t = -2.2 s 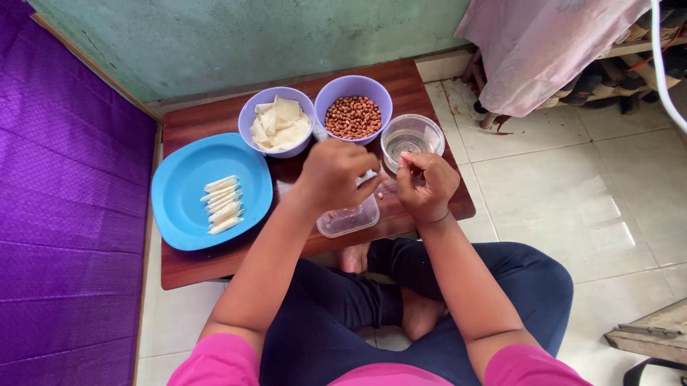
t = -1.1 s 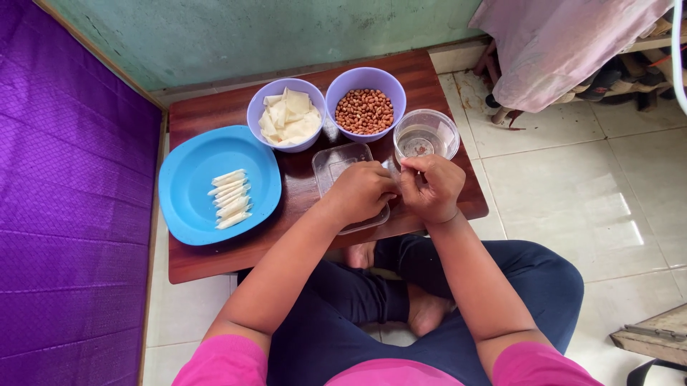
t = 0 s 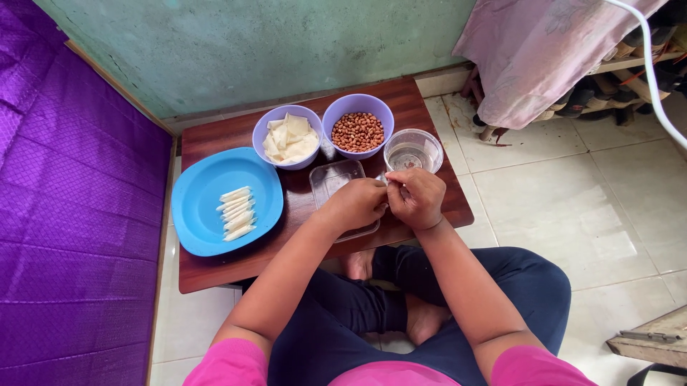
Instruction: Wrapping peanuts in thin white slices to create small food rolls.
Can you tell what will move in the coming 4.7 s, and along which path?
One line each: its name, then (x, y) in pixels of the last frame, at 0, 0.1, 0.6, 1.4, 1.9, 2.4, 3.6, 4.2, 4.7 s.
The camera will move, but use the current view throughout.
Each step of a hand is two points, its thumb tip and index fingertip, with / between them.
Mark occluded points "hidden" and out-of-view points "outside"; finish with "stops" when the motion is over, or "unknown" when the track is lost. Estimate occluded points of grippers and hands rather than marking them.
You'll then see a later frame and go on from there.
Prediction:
small reddish-brown peanut: hidden hidden (383, 174) (338, 216) (340, 213) (341, 217) (344, 221) (359, 205) (356, 207)
left hand: (380, 211)/(379, 202) (380, 208)/(378, 203) (374, 179)/(378, 175) (337, 220)/(338, 214) (337, 223)/(338, 216) (339, 220)/(340, 217) (340, 219)/(342, 225) (356, 209)/(358, 205) (353, 206)/(359, 204)
right hand: (390, 174)/(388, 177) (389, 175)/(387, 177) (384, 172)/(384, 173) (342, 223)/(337, 209) (346, 229)/(337, 208) (344, 229)/(341, 213) (351, 222)/(345, 209) (362, 217)/(356, 205) (358, 213)/(357, 208)

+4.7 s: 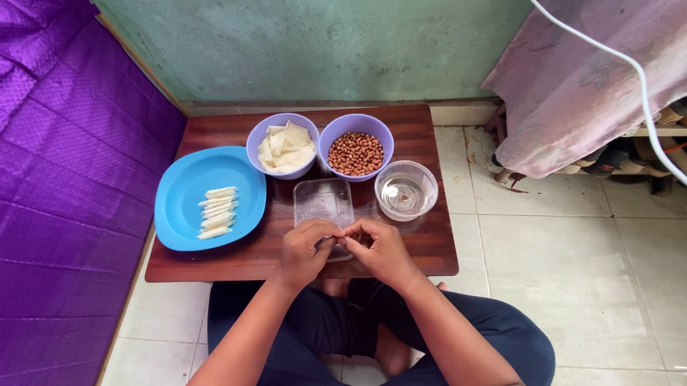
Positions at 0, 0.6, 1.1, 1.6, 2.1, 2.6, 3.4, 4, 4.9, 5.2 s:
left hand: (337, 235)/(343, 236) (340, 237)/(346, 233) (347, 238)/(344, 245) (346, 237)/(341, 243) (351, 245)/(342, 248) stops
right hand: (342, 243)/(343, 237) (346, 243)/(347, 240) (346, 244)/(347, 239) (349, 238)/(347, 240) (350, 237)/(356, 258) (350, 235)/(354, 250) stops

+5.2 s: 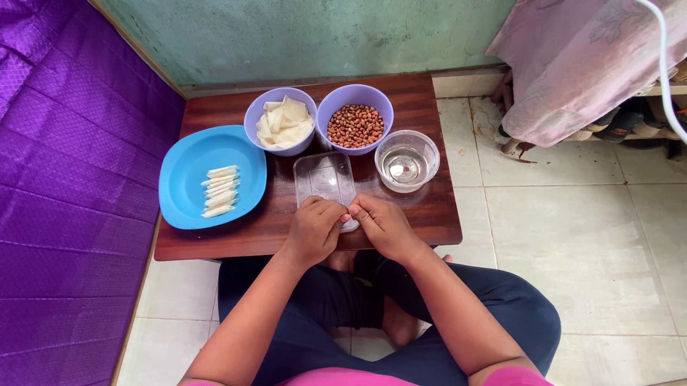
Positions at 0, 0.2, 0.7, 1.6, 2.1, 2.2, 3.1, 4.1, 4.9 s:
small reddish-brown peanut: hidden hidden hidden (349, 214) (339, 195) (339, 195) (346, 198) (346, 211) (346, 209)
left hand: (349, 214)/(346, 219) (348, 214)/(346, 218) (341, 211)/(342, 219) (347, 213)/(345, 211) (318, 193)/(314, 190) (322, 194)/(318, 186) (341, 208)/(351, 201) (347, 212)/(342, 205) (346, 209)/(341, 207)
right hand: (350, 203)/(354, 220) (350, 203)/(350, 215) (345, 213)/(347, 216) (350, 218)/(350, 212) (352, 212)/(350, 193) (350, 211)/(345, 192) (347, 220)/(341, 190) (347, 219)/(345, 204) (344, 214)/(348, 209)

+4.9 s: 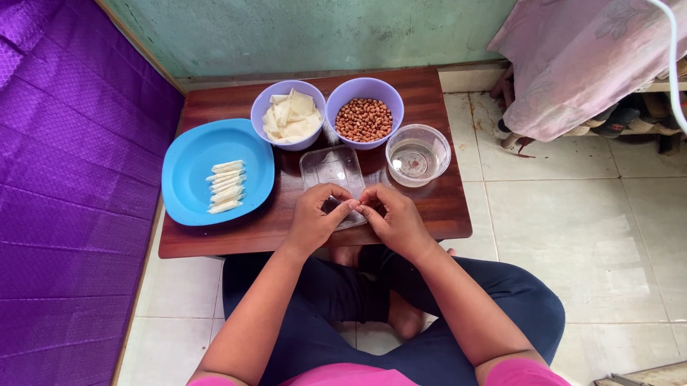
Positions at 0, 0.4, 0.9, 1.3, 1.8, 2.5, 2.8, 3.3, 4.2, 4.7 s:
small reddish-brown peanut: (357, 204) (358, 203) (355, 204) (354, 202) (355, 205) (350, 210) (338, 206) hidden hidden hidden
left hand: (357, 204)/(352, 202) (359, 203)/(356, 201) (357, 206)/(356, 202) (350, 202)/(353, 194) (357, 202)/(354, 205) (340, 200)/(342, 195) (327, 191)/(330, 190) (276, 144)/(282, 135) (296, 133)/(298, 136) (285, 125)/(282, 119)
right hand: (356, 209)/(360, 204) (358, 208)/(360, 200) (357, 208)/(357, 201) (357, 208)/(358, 203) (356, 210)/(357, 204) (355, 215)/(356, 206) (351, 217)/(350, 210) (315, 156)/(299, 134) (306, 130)/(303, 129) (298, 125)/(289, 95)

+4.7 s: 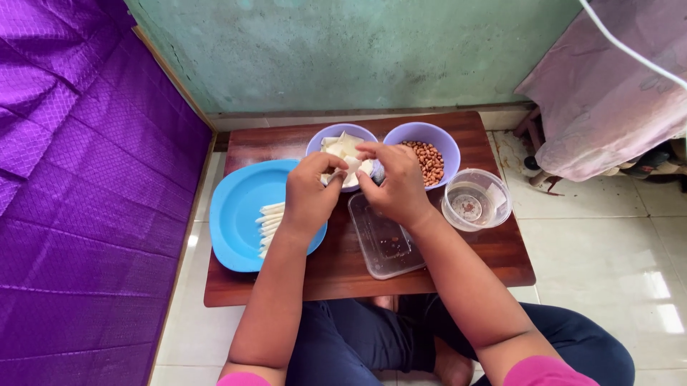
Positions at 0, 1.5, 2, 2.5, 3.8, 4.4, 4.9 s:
thin white slice: (350, 168) (353, 176) (382, 195) (425, 238) (374, 222) (374, 217) (377, 216)
left hand: (345, 175)/(347, 170) (340, 171)/(340, 158) (385, 192)/(387, 187) (417, 224)/(413, 226) (376, 221)/(383, 220) (374, 222)/(381, 209) (379, 225)/(383, 210)
right hand: (358, 175)/(355, 148) (351, 186)/(356, 145) (395, 195)/(390, 188) (422, 234)/(420, 235) (392, 247)/(393, 229) (390, 244)/(392, 235) (379, 246)/(384, 234)

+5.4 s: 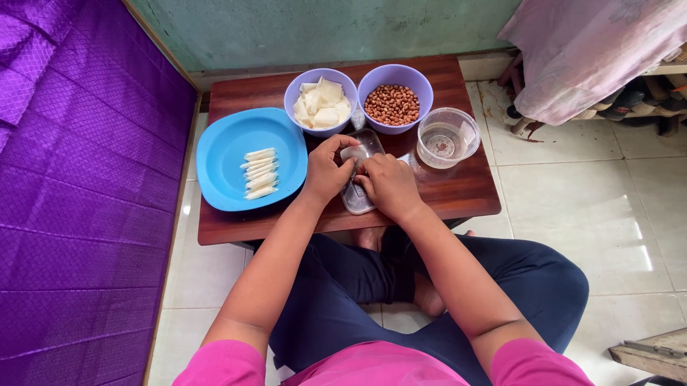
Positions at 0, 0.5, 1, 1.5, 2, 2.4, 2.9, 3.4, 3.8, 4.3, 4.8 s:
thin white slice: (353, 154) (357, 159) (372, 164) (377, 167) (374, 172) (373, 164) (381, 173) (380, 171) (378, 171) (381, 170) (386, 165)
left hand: (357, 162)/(360, 148) (357, 161)/(366, 154) (370, 162)/(376, 159) (374, 165)/(378, 162) (375, 169)/(377, 168) (369, 160)/(374, 153) (379, 172)/(383, 169) (378, 171)/(382, 172) (379, 171)/(382, 171) (377, 173)/(379, 165) (380, 160)/(385, 157)
right hand: (359, 179)/(365, 174) (393, 162)/(388, 166) (404, 166)/(399, 167) (383, 169)/(384, 166) (382, 165)/(383, 163) (379, 169)/(381, 169) (383, 163)/(386, 161) (382, 164)/(385, 161) (380, 167)/(383, 163) (389, 160)/(390, 157) (391, 172)/(394, 168)

